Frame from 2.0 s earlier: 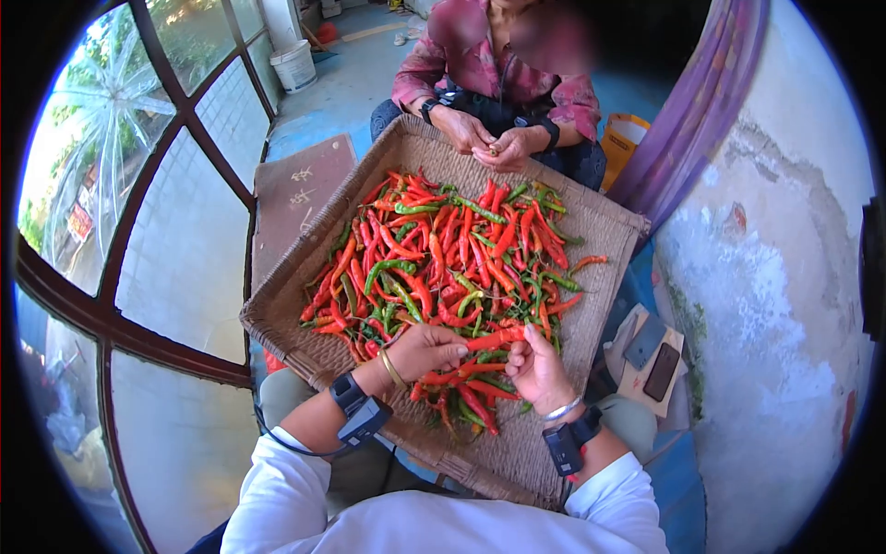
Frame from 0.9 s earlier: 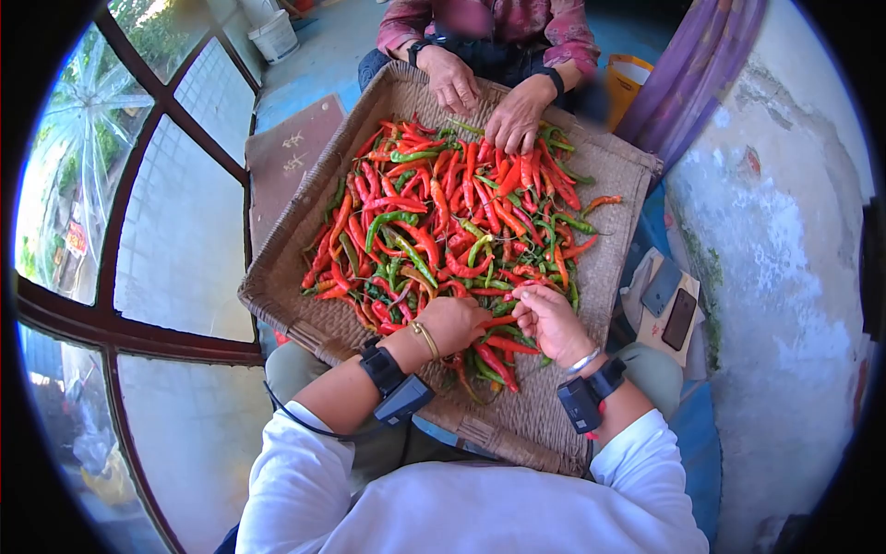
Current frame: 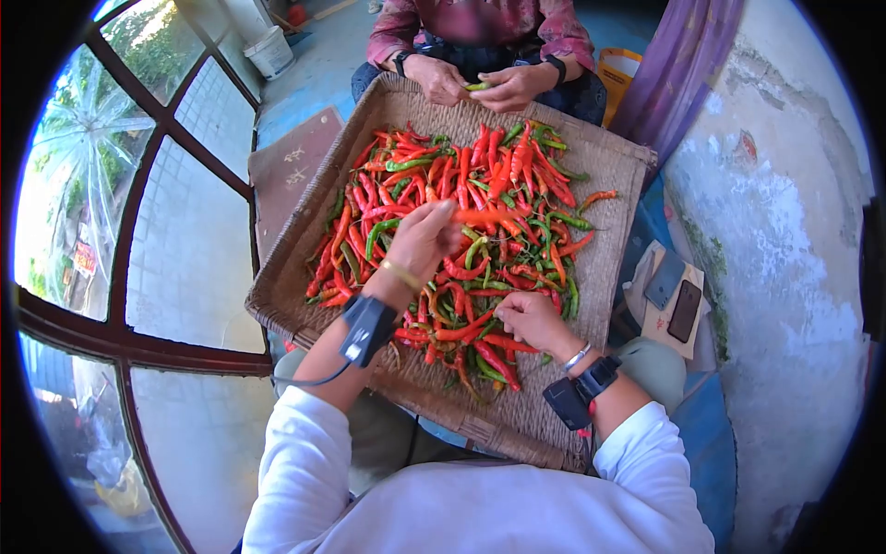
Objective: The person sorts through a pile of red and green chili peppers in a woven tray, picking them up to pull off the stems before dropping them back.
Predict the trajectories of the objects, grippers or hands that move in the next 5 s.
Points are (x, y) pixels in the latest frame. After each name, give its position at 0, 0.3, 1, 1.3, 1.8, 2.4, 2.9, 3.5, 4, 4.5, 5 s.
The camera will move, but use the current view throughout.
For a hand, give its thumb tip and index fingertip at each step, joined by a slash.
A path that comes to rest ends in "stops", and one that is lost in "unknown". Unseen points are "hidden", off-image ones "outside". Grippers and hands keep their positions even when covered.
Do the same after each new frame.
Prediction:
orange-red chili pepper: (480, 216) (503, 179) hidden hidden hidden hidden hidden hidden hidden hidden hidden
red chili pepper: hidden hidden hidden (507, 300) (504, 297) (509, 293) (510, 244) hidden hidden hidden hidden
left hand: (442, 206)/(453, 210) (513, 290)/(517, 294) (474, 286)/(481, 279) (503, 322)/(508, 308) (496, 311)/(499, 293) (493, 310)/(495, 298) (490, 259)/(489, 259) (487, 335)/(490, 318) (477, 340)/(480, 325) (473, 311)/(471, 303) (499, 238)/(499, 230)
right hand: (497, 314)/(497, 320) (527, 290)/(518, 298) (516, 293)/(503, 301) (517, 293)/(507, 305) (529, 281)/(521, 286) (530, 283)/(530, 284) (532, 286)/(515, 291) (524, 295)/(512, 300) (496, 325)/(491, 328) (481, 329)/(477, 332) (483, 335)/(482, 344)

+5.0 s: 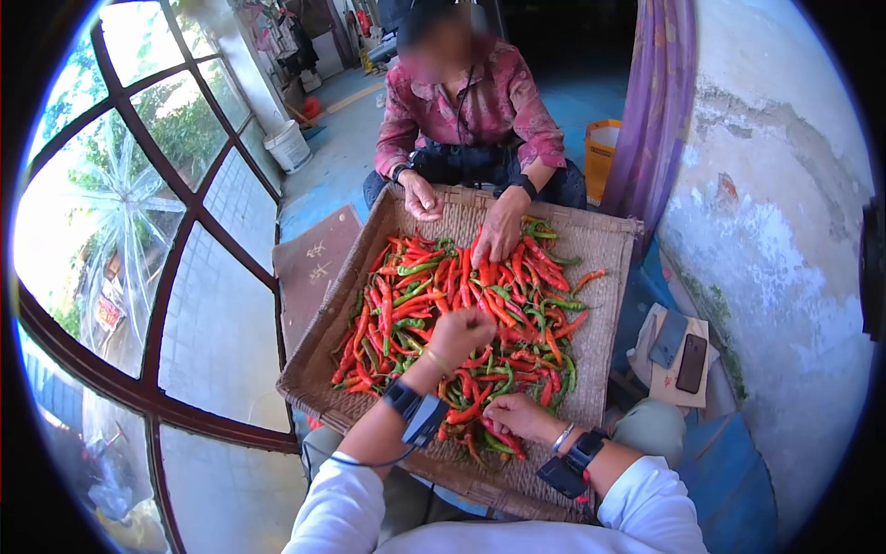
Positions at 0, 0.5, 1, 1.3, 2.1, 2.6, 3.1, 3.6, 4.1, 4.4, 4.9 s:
orange-red chili pepper: hidden hidden (479, 391) (501, 387) (477, 381) hidden hidden hidden hidden hidden hidden
left hand: (492, 330)/(492, 322) (482, 421)/(487, 408) (477, 404)/(482, 387) (487, 406)/(487, 391) (450, 390)/(455, 385) (504, 380)/(504, 363) (514, 455)/(518, 445) (497, 440)/(500, 431) (484, 408)/(485, 397) (486, 407)/(488, 394) (485, 391)/(490, 389)
right hand: (486, 413)/(487, 420) (486, 415)/(485, 423) (488, 414)/(487, 419) (496, 394)/(493, 401) (525, 378)/(517, 384) (532, 367)/(525, 373) (520, 367)/(511, 370) (565, 277)/(564, 283) (517, 364)/(513, 369) (508, 370)/(503, 374) (487, 407)/(483, 386)

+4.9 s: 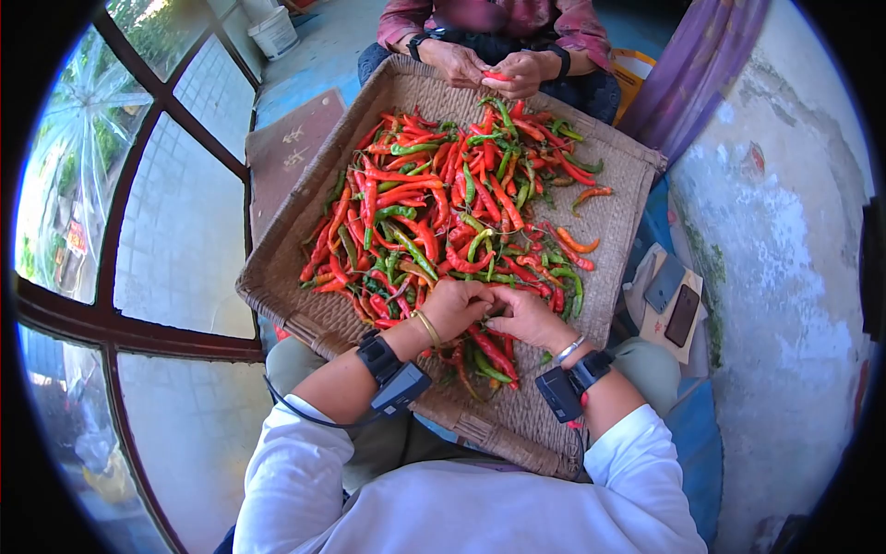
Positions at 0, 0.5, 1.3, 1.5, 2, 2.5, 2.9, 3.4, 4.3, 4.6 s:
long red chili pepper: hidden (501, 297) (509, 224) (511, 148) (511, 148) (511, 148) (511, 148) (511, 148) hidden hidden
green chili pepper: hidden hidden hidden hidden (518, 296) (496, 258) (500, 292) hidden hidden hidden
left hand: (486, 305)/(491, 302) (501, 309)/(507, 286) (487, 256)/(485, 262) (525, 240)/(524, 221) (511, 321)/(516, 324) (484, 279)/(498, 271) (495, 299)/(498, 306) (482, 266)/(485, 250) (492, 297)/(493, 285) (486, 294)/(488, 288)
right hand: (487, 324)/(483, 298) (509, 290)/(499, 289) (527, 276)/(516, 278) (535, 275)/(525, 274) (567, 262)/(557, 256) (504, 300)/(489, 297) (517, 290)/(509, 298) (528, 284)/(517, 286) (492, 311)/(485, 315) (481, 334)/(478, 344)

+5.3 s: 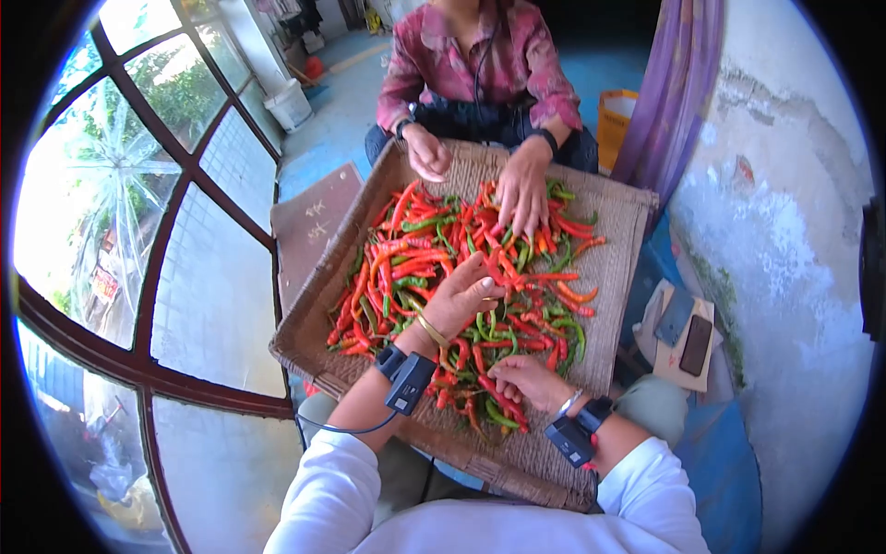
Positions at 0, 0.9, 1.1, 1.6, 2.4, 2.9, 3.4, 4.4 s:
stubby orange-red chili pepper: hidden (487, 340) (493, 359) (496, 365) (499, 282) hidden hidden hidden
yellow-green chili pepper: hidden (496, 329) (496, 329) (496, 329) (489, 372) (521, 341) (499, 327) hidden
left hand: (484, 275)/(484, 256) (478, 353)/(474, 344) (492, 371)/(487, 361) (487, 381)/(485, 368) (488, 275)/(493, 272) (499, 363)/(502, 349) (493, 363)/(493, 364) (483, 398)/(492, 384)
right hand: (496, 370)/(494, 380) (506, 348)/(497, 354) (508, 350)/(502, 359) (510, 349)/(507, 359) (495, 366)/(491, 375) (515, 340)/(507, 351) (515, 338)/(508, 345) (504, 358)/(497, 359)

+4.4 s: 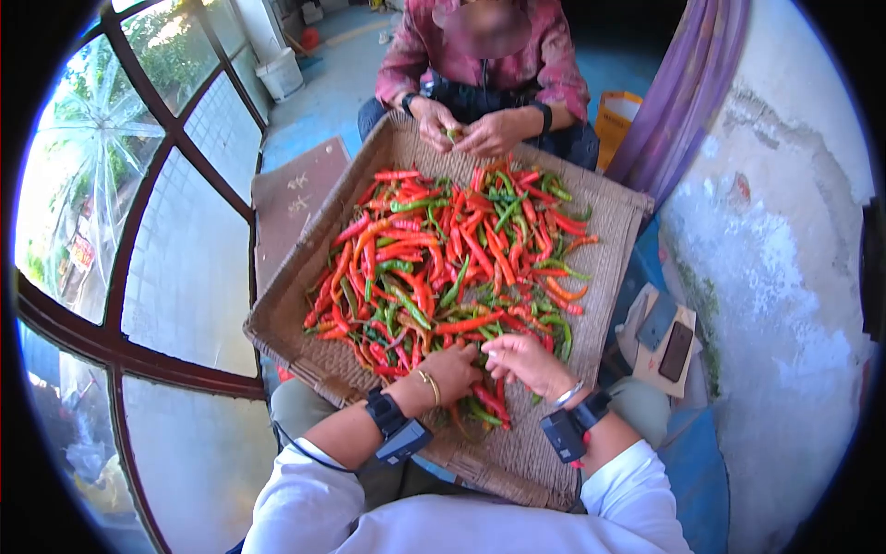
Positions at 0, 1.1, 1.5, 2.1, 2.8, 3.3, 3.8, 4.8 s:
long red chili pepper: hidden hidden hidden (464, 352) (485, 348) (490, 307) hidden hidden
left hand: (466, 392)/(476, 378) (469, 333)/(473, 328) (473, 355)/(465, 338) (463, 358)/(461, 345) (478, 360)/(483, 343) (472, 310)/(476, 310) (395, 269)/(382, 240) (411, 262)/(395, 215)
right hand: (492, 353)/(484, 353) (498, 372)/(494, 379) (554, 289)/(544, 277) (482, 353)/(473, 352) (510, 328)/(506, 338) (525, 320)/(515, 327) (520, 324)/(510, 330) (512, 326)/(504, 332)

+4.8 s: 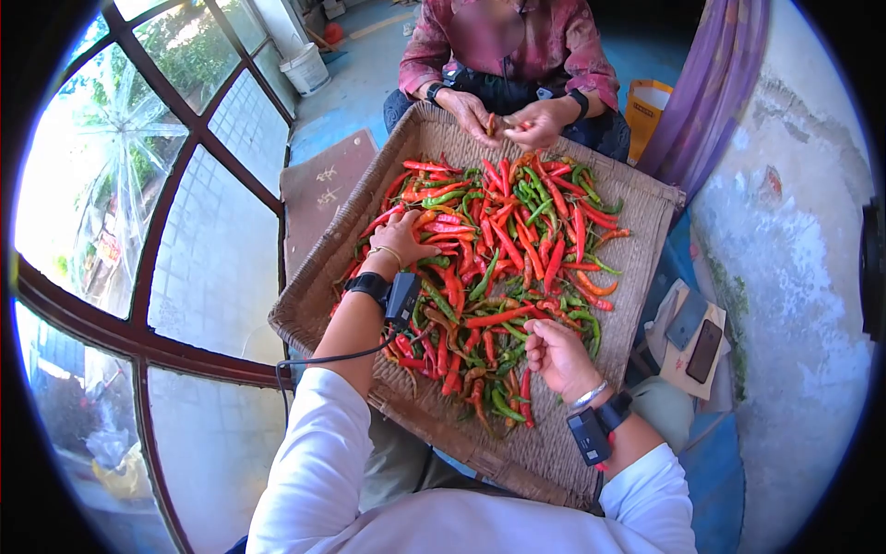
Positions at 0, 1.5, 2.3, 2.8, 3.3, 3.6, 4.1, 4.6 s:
yellow-orange chili pepper: hidden (528, 294) (527, 225) hidden hidden hidden hidden hidden
plump red chili pepper: hidden hidden hidden hidden (509, 395) (505, 393) (505, 379) (551, 285)
left hand: (438, 255)/(422, 207) (496, 345)/(505, 315) (514, 245)/(504, 238) (513, 388)/(498, 373) (502, 373)/(490, 364) (510, 378)/(501, 368) (501, 393)/(501, 376) (489, 367)/(483, 362)
right hand: (539, 323)/(531, 329) (546, 314)/(530, 323) (563, 307)/(553, 309) (558, 316)/(548, 321) (548, 357)/(541, 361) (529, 375)/(520, 377) (517, 366)/(514, 374) (588, 269)/(577, 281)

